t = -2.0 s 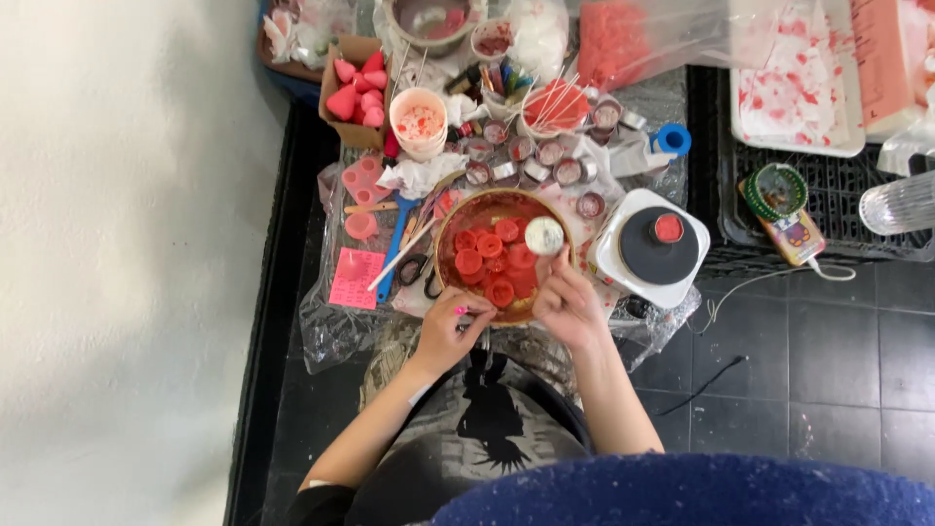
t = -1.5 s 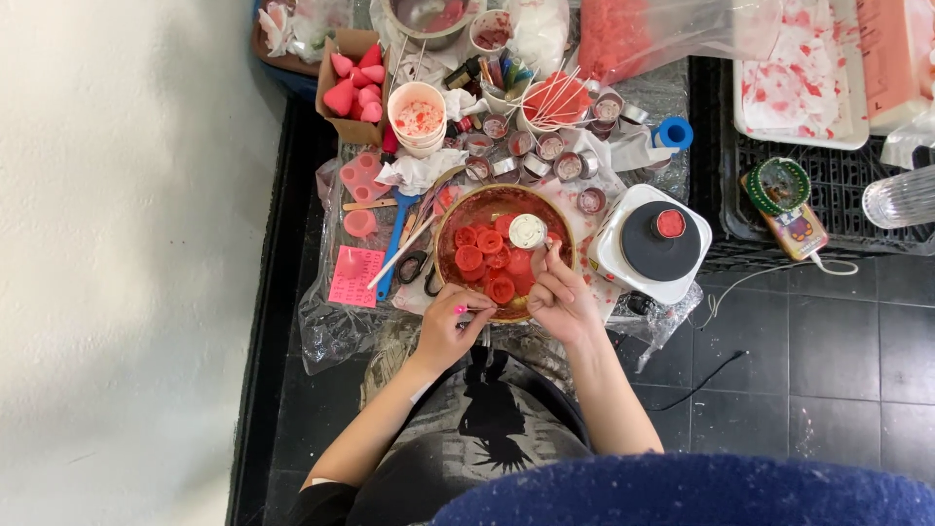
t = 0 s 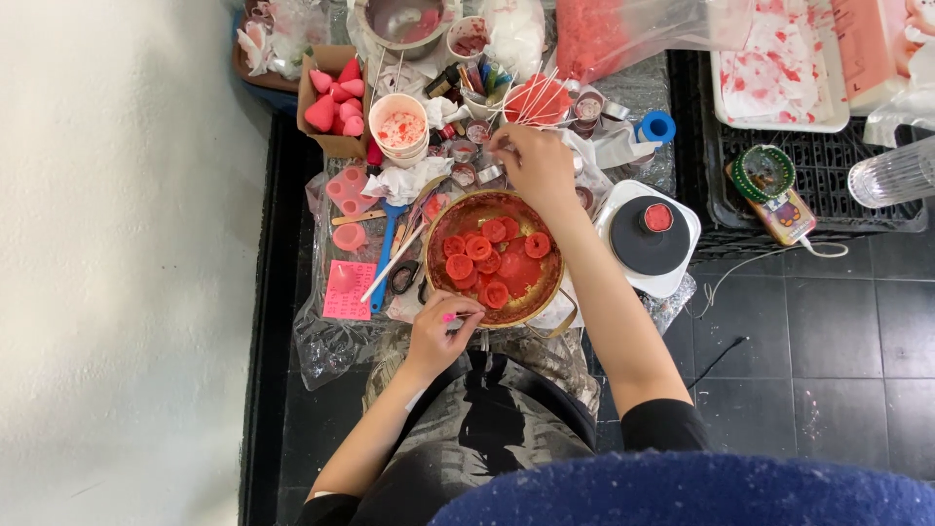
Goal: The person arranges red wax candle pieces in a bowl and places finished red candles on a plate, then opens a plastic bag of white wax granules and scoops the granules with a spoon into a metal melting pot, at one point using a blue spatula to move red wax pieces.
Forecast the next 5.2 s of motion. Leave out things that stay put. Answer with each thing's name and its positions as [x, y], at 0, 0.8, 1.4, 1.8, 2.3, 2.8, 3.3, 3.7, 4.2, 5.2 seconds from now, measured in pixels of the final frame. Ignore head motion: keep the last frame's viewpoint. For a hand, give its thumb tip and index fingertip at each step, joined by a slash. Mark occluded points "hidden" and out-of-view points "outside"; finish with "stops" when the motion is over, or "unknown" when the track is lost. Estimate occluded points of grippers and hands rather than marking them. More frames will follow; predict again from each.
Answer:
small metal tealight cup: [657, 218] [657, 218] [656, 213] [656, 212] [654, 213] [649, 218] [528, 235] [503, 239] [515, 230] [525, 224]
metal tweezers: hidden [663, 243] [683, 236] [682, 234] [678, 233] [675, 240] [570, 249] [545, 245] [548, 240] [548, 236]
right hand: [496, 153]/[495, 145] [650, 246]/[664, 236] [671, 231]/[684, 228] [668, 232]/[682, 230] [667, 230]/[679, 229] [664, 235]/[675, 235] [559, 253]/[569, 246] [544, 247]/[547, 243] [555, 242]/[554, 244] [556, 242]/[551, 238]

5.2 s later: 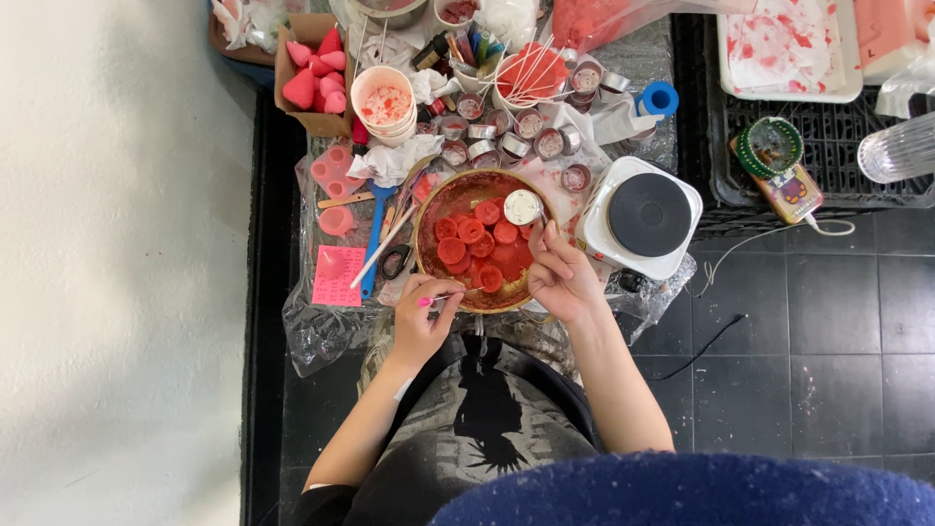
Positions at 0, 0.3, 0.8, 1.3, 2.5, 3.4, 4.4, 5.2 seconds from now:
thin pink-handled tool: [432, 300] [432, 299] [435, 299] [439, 296] [444, 299] [396, 263] hidden hidden
left hand: [460, 294]/[459, 289] [460, 294]/[461, 289] [462, 294]/[460, 288] [467, 294]/[463, 287] [472, 298]/[466, 293] [420, 275]/[407, 284] [405, 261]/[396, 249] [406, 234]/[396, 216]
right hand: [554, 226]/[548, 223] [552, 229]/[549, 224] [550, 229]/[546, 224] [550, 229]/[545, 223] [466, 137]/[476, 122] [518, 230]/[523, 226] [440, 241]/[441, 212] [522, 273]/[551, 228]

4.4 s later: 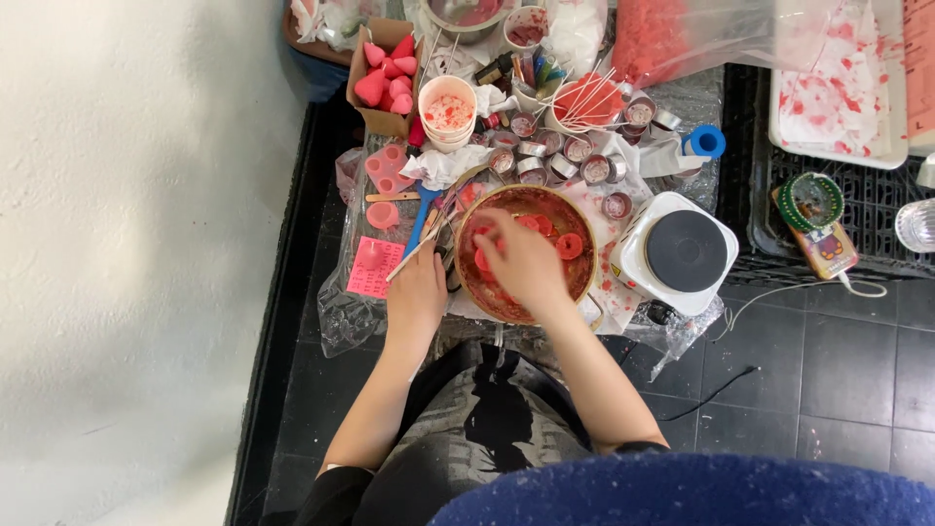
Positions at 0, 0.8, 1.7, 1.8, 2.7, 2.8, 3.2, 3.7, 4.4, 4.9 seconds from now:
brass pot of red wax pieces: [524, 254] [511, 251] [551, 236] [568, 221] [604, 135] [592, 118] [551, 41] [431, 15] outside [474, 16]
steel melting pot: [466, 12] [466, 12] [466, 12] [466, 12] [466, 12] [471, 9] outside outside outside outside
left hand: [438, 256]/[431, 244] [445, 229]/[438, 211] [436, 212]/[435, 204] [462, 245]/[459, 235] [462, 71]/[448, 52] [464, 88]/[437, 69] [455, 64]/[441, 49] [347, 2]/[335, 1] [306, 65]/[287, 61] [361, 131]/[339, 123]
right hand: [477, 239]/[481, 212] [548, 283]/[582, 243] [623, 255]/[648, 226] [639, 248]/[664, 222] [691, 152]/[742, 112] [685, 133]/[731, 90] [660, 60]/[703, 13] [540, 43]/[555, 17] [547, 2]/outside [528, 24]/outside

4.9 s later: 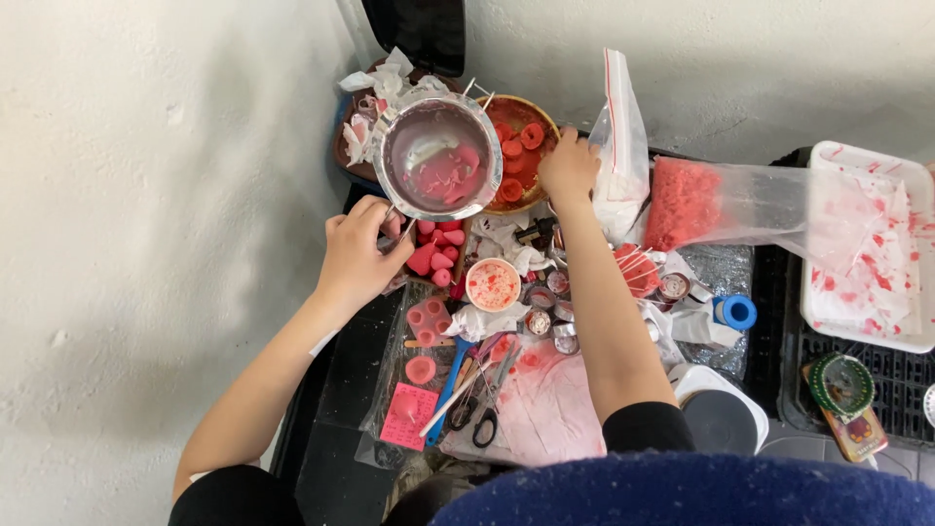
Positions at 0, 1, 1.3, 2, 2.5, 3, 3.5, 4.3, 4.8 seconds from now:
brass pot of red wax pieces: [507, 152] [532, 224] stops
steel melting pot: [437, 156] [559, 370] [557, 367] [562, 373] [559, 372] [567, 378] stops
left hand: [407, 239]/[391, 232] [512, 424]/[502, 410] [512, 414]/[495, 407] [504, 411]/[502, 389] [498, 417]/[498, 389] [498, 417]/[498, 392] [498, 412]/[496, 384] [492, 410]/[492, 385] [492, 411]/[488, 384]
right hand: [550, 159]/[562, 137] [614, 383]/[604, 371] [587, 405]/[590, 390] [591, 407]/[578, 399] [597, 391]/[578, 375] [595, 399]/[584, 382] [583, 397]/[579, 391] [582, 415]/[581, 400] [585, 416]/[583, 406]

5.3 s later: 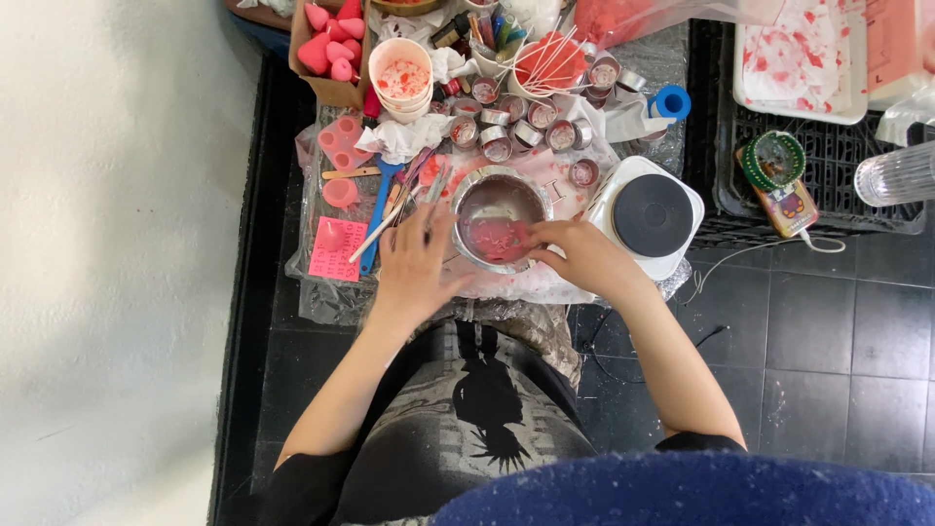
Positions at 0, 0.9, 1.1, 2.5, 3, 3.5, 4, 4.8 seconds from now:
steel melting pot: [500, 219] [498, 223] [500, 222] [512, 261] stops
zip bag of white wax granules: [533, 13] [533, 13] [533, 13] [533, 13] outside outside [549, 0] [507, 211]
left hand: [471, 277]/[454, 217] [477, 271]/[484, 259] [479, 272]/[489, 258] [512, 79]/[497, 16] outside outside [496, 56]/[488, 42] [469, 217]/[445, 214]
right hand: [532, 257]/[530, 243] [537, 266]/[531, 251] [535, 268]/[528, 251] [546, 112]/[551, 59] outside outside outside [576, 217]/[577, 204]

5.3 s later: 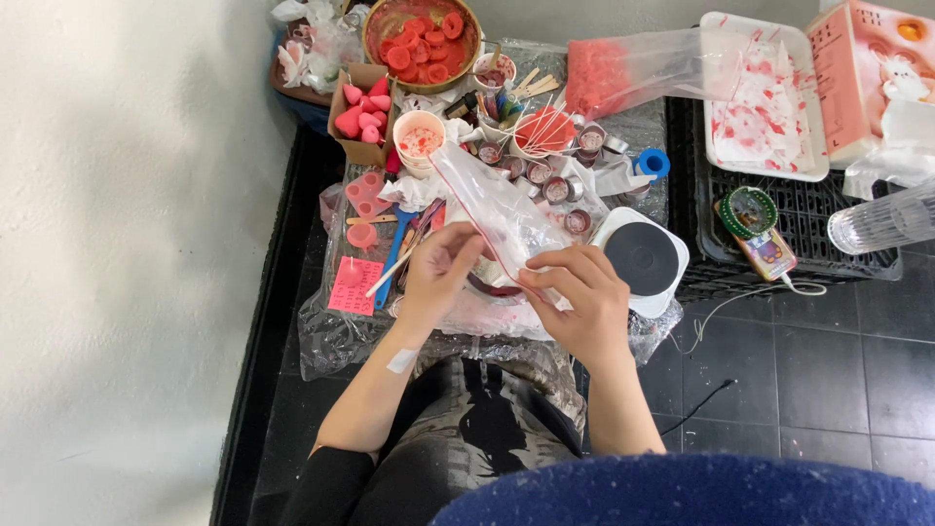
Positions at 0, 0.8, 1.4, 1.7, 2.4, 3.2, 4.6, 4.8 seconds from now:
zip bag of white wax granules: [500, 222] [479, 231] [490, 237] [506, 240] [492, 246] [541, 263] [337, 254] [341, 255]
left hand: [481, 246]/[489, 239] [495, 263]/[494, 253] [505, 267]/[502, 277] [506, 288]/[491, 289] [423, 254]/[462, 252] [433, 250]/[473, 247] [255, 315]/[275, 289] [256, 316]/[276, 288]
right hand: [524, 281]/[532, 277] [515, 264]/[515, 255] [546, 224]/[545, 223] [586, 197]/[576, 190] [554, 189]/[551, 179] [664, 172]/[660, 167] [406, 250]/[404, 238] [415, 250]/[416, 252]

